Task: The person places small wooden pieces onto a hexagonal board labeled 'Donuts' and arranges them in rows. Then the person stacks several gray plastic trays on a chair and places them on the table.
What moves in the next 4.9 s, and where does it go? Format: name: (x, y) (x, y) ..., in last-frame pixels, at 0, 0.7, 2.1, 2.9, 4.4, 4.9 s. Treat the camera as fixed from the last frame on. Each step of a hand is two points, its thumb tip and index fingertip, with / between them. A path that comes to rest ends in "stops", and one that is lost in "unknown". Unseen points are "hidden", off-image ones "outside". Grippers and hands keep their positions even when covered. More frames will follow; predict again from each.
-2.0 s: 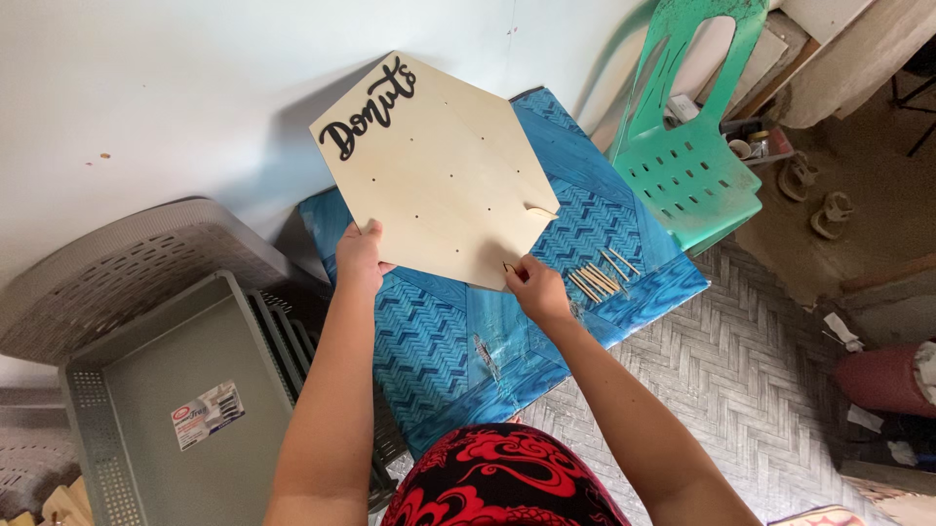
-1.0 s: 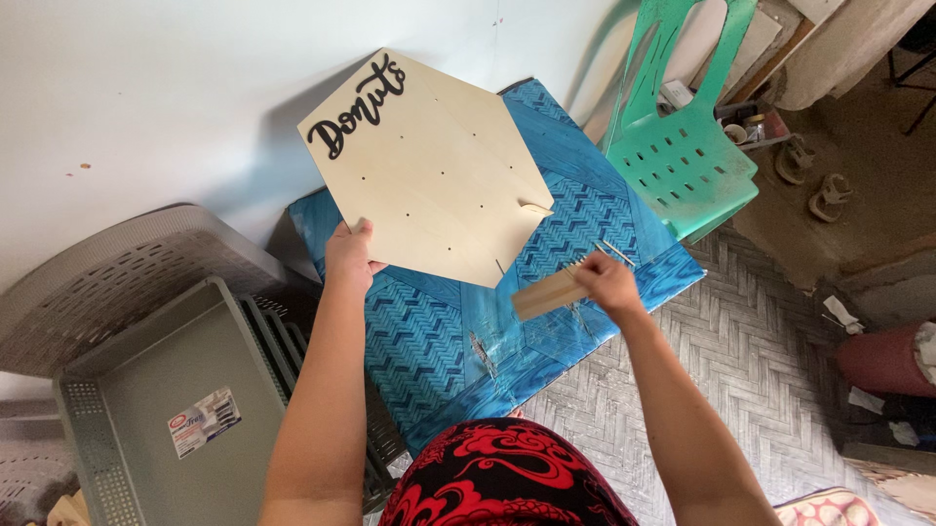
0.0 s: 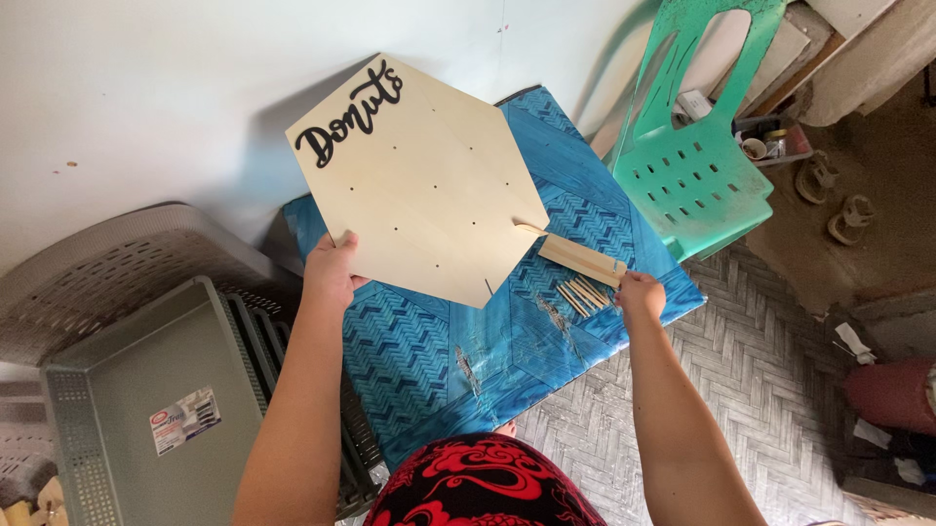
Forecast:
hexagonal wooden Donuts board: (418, 181) (419, 186) (374, 141) (387, 157) (432, 262) (441, 262)
slotted wooden slat: (529, 225) (531, 237) (581, 223) (579, 263) stops
left hand: (351, 233)/(356, 229) (349, 238)/(354, 233) (312, 225)/(319, 218) (322, 232)/(327, 221) (355, 297)/(344, 288) (364, 292)/(364, 295)
right hand: (624, 276)/(623, 277) (532, 240)/(535, 231) (618, 243)/(619, 243) (616, 292)/(614, 289) (526, 291)/(519, 284) (522, 295)/(523, 290)

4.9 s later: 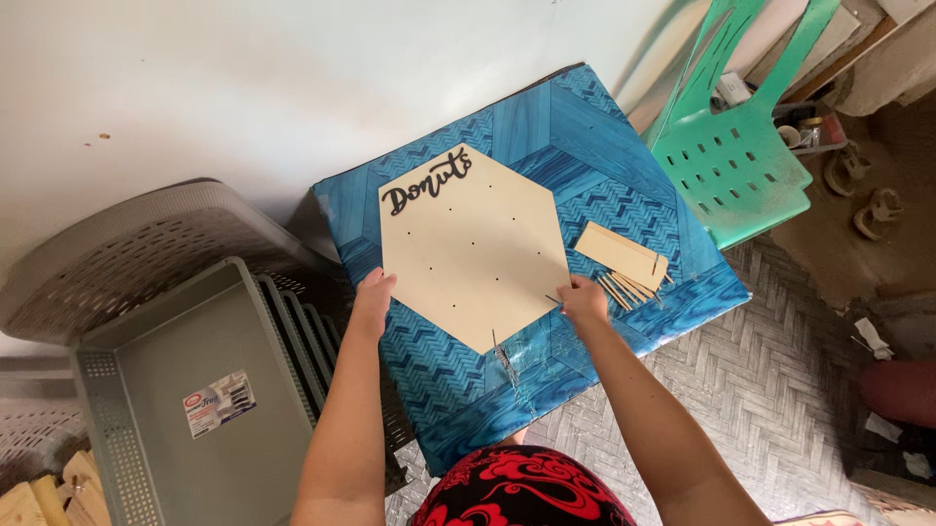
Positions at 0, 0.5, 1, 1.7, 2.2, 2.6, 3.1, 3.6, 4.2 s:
slotted wooden slat: (626, 276) (626, 276) hidden hidden hidden hidden (498, 281) (481, 223) (482, 205)
slotted wooden slat: (622, 254) (622, 254) (611, 252) (606, 255) (573, 224) (520, 237) (517, 231) (518, 230) (507, 223)
left hand: (395, 275)/(393, 277) (396, 270)/(388, 259) (404, 268)/(397, 258) (420, 270)/(417, 259) (470, 272)/(472, 258) (510, 272)/(507, 257) (484, 251)/(491, 244) (450, 231)/(458, 228) (450, 216)/(453, 215)
right hand: (560, 287)/(560, 281) (556, 280)/(563, 271) (616, 279)/(630, 250) (610, 282)/(622, 247) (558, 248)/(580, 218) (506, 249)/(518, 237) (524, 247)/(523, 248) (527, 258)/(527, 260) (514, 265)/(513, 269)

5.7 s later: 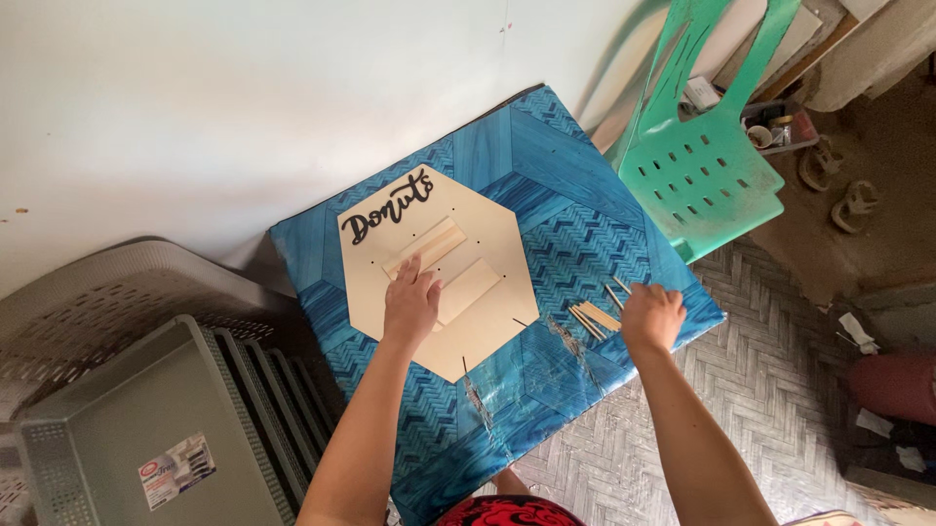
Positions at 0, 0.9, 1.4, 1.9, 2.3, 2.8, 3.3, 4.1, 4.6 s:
thin wooden peg: (623, 286) (533, 289) (487, 292) hidden hidden hidden hidden (433, 264) (433, 264)
thin wooden peg: (619, 309) (619, 309) (619, 309) (619, 309) (619, 309) (620, 299) (575, 288) (474, 285) (440, 274)
left hand: (438, 284)/(432, 274) (489, 305)/(492, 294) (481, 295)/(482, 291) (441, 282)/(439, 284) (440, 268)/(438, 263) (432, 269)/(430, 264) (454, 275)/(456, 271) (462, 290)/(462, 289) (431, 282)/(431, 282)
right hand: (634, 296)/(632, 287) (553, 296)/(558, 296) (498, 295)/(501, 293) (581, 294)/(586, 295) (629, 305)/(632, 301) (633, 313)/(635, 310) (591, 296)/(595, 299) (507, 296)/(506, 286) (598, 312)/(599, 307)

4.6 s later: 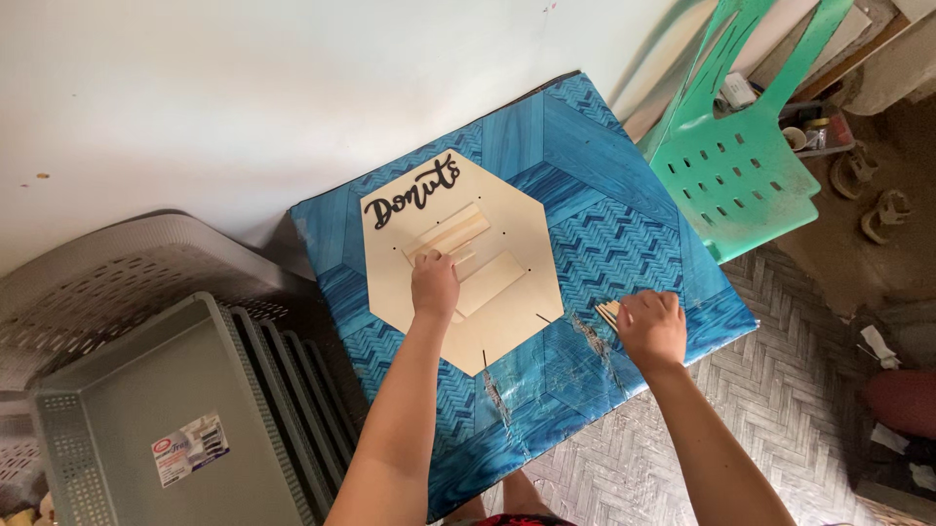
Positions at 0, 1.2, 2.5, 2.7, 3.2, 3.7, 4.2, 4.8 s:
thin wooden peg: hidden (622, 308) (471, 270) (457, 256) stops
thin wooden peg: hidden hidden hidden hidden (626, 314) (626, 307) (531, 287) (490, 280)
left hand: (452, 266)/(452, 266) (454, 262)/(448, 261) (456, 275)/(456, 276) (447, 272)/(445, 273) (448, 261)/(444, 263) (446, 273)/(440, 269) (480, 285)/(478, 281) (472, 284)/(472, 283)
right hand: (623, 307)/(624, 302) (636, 315)/(638, 314) (545, 293)/(546, 284) (600, 303)/(601, 299) (644, 326)/(641, 317) (640, 316)/(645, 319) (547, 294)/(553, 292) (522, 297)/(524, 285)

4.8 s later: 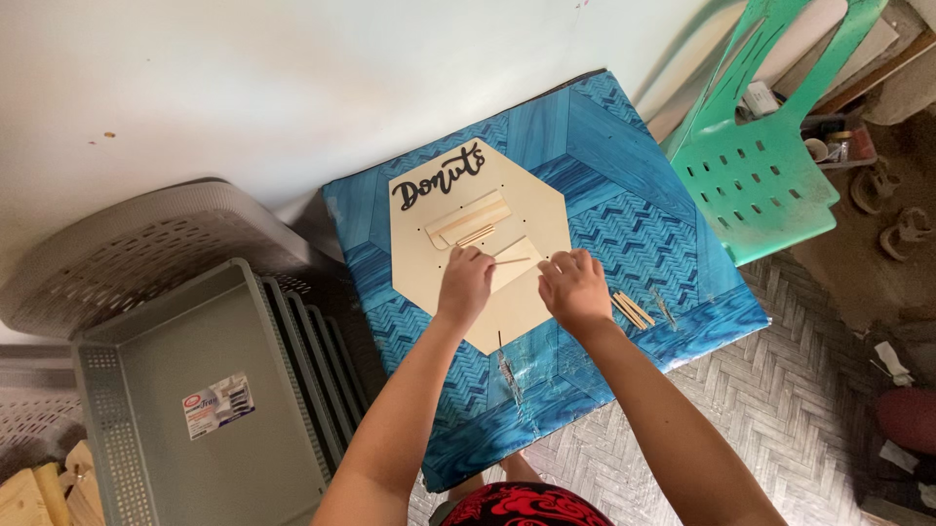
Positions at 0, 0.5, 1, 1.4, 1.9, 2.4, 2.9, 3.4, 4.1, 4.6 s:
thin wooden peg: (510, 262) (480, 247) stops
thin wooden peg: hidden hidden hidden (633, 303) (623, 301) (534, 276) (504, 258) (478, 246) stops
left hand: (493, 266)/(493, 264) (465, 254)/(465, 256) (466, 250)/(461, 252) (466, 250)/(458, 249) (464, 256)/(460, 254) (525, 282)/(525, 272) (486, 264)/(487, 265) (464, 256)/(464, 255) stops
right hand: (542, 279)/(545, 268) (638, 303)/(641, 302) (653, 320)/(657, 315) (638, 317)/(641, 311) (628, 304)/(631, 303) (548, 279)/(552, 278) (562, 283)/(563, 277) (638, 317)/(639, 314) (632, 326)/(636, 321) (635, 314)/(637, 315)

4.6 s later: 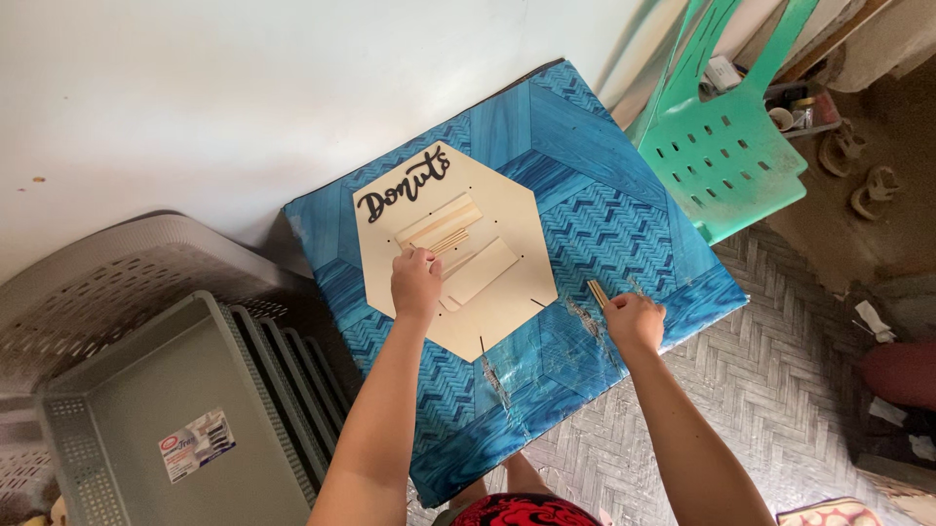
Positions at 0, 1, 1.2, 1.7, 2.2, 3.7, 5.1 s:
thin wooden peg: (603, 294) (499, 273) (470, 255) (461, 263) (460, 263) hidden hidden
thin wooden peg: hidden (600, 296) (600, 296) (600, 296) (598, 301) (507, 270) (457, 265)
left hand: (439, 262)/(432, 262) (481, 277)/(482, 276) (452, 265)/(452, 267) (447, 266)/(445, 266) (446, 265)/(445, 266) (488, 272)/(488, 273) (443, 268)/(442, 269)
right hand: (610, 305)/(613, 306) (519, 287)/(520, 277) (548, 290)/(548, 283) (612, 315)/(616, 305) (607, 315)/(611, 314) (532, 285)/(533, 275) (606, 301)/(610, 301)

